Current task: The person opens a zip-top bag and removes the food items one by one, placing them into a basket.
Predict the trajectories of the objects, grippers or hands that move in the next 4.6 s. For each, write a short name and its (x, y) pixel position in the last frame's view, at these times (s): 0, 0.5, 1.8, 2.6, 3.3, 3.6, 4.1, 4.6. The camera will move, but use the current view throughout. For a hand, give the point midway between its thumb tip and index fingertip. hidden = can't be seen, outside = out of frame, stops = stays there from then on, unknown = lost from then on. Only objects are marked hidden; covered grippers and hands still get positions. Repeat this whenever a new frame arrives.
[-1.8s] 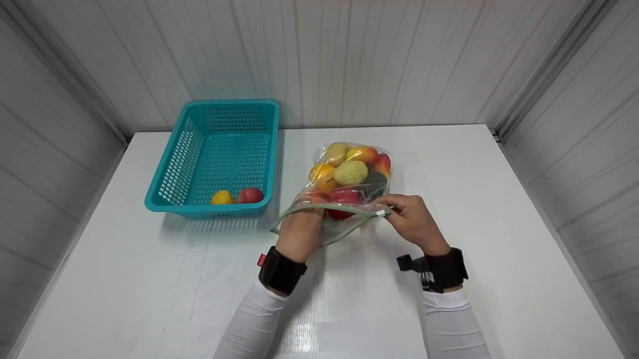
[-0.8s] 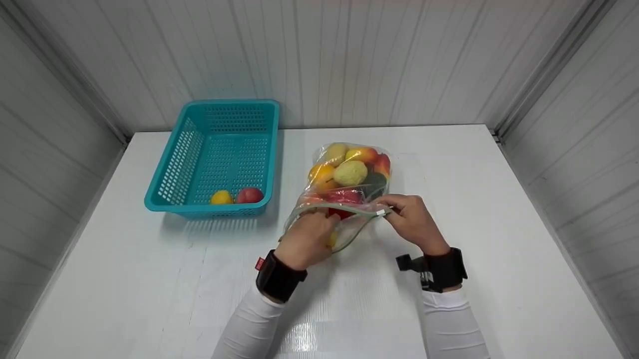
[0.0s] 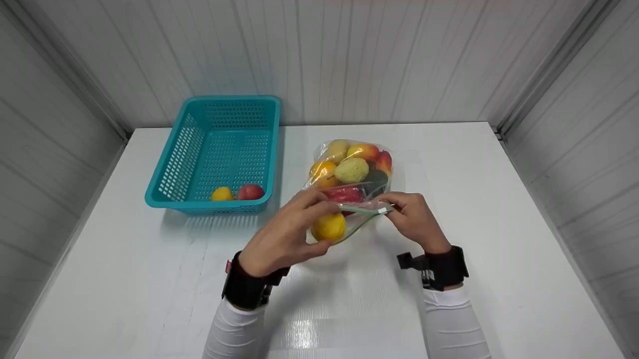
yellow lemon: (329, 226) (281, 184) (201, 186) (205, 195) stops
left hand: (335, 227) (284, 181) (199, 181) (203, 187) (191, 174) (203, 164) (285, 187) (344, 240)

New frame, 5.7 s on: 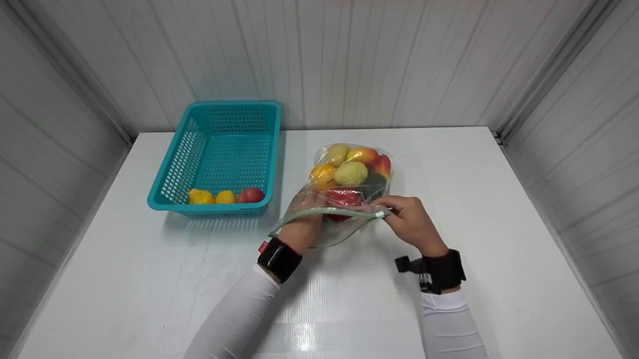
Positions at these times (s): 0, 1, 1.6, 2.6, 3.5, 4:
red-orange peach: hidden hidden (322, 224) (312, 218) (256, 167) (253, 166)

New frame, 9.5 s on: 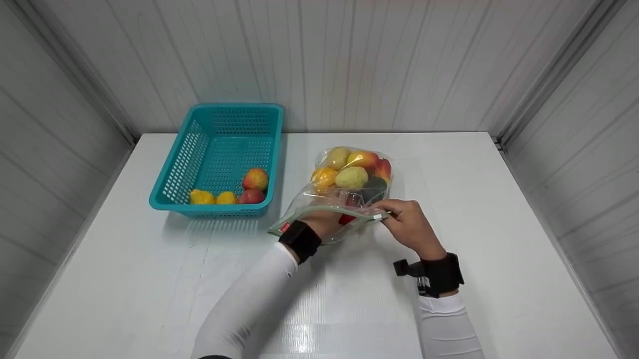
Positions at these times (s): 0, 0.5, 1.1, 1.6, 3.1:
red bell pepper: (348, 210) (346, 216) (333, 222) (327, 223) (259, 164)
left hand: (350, 202) (350, 211) (335, 219) (332, 225) (261, 160)

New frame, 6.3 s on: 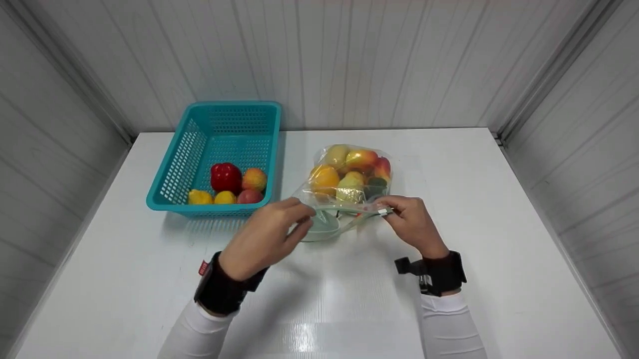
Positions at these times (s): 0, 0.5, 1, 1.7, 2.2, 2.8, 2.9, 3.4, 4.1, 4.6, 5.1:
pale green cabbage: (350, 187) (350, 187) (350, 187) (352, 189) (355, 195) (353, 200) (351, 203) (338, 215) (328, 232) (315, 233) (283, 208)
left hand: (311, 220) (332, 221) (348, 200) (370, 193) (374, 198) (372, 195) (370, 195) (340, 212) (332, 230) (321, 231) (288, 204)

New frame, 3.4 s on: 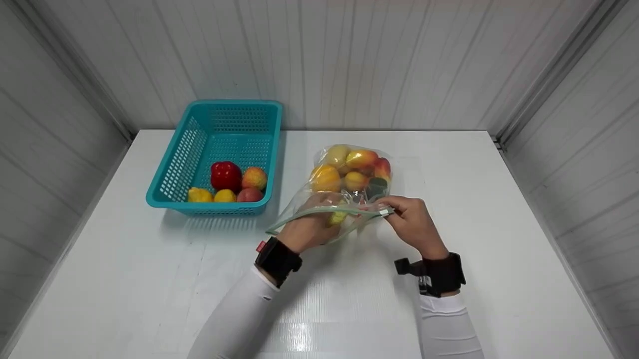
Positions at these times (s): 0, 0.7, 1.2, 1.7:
pale green cabbage: (337, 215) (327, 232) (315, 232) (283, 207)
left hand: (340, 212) (331, 230) (320, 231) (288, 203)

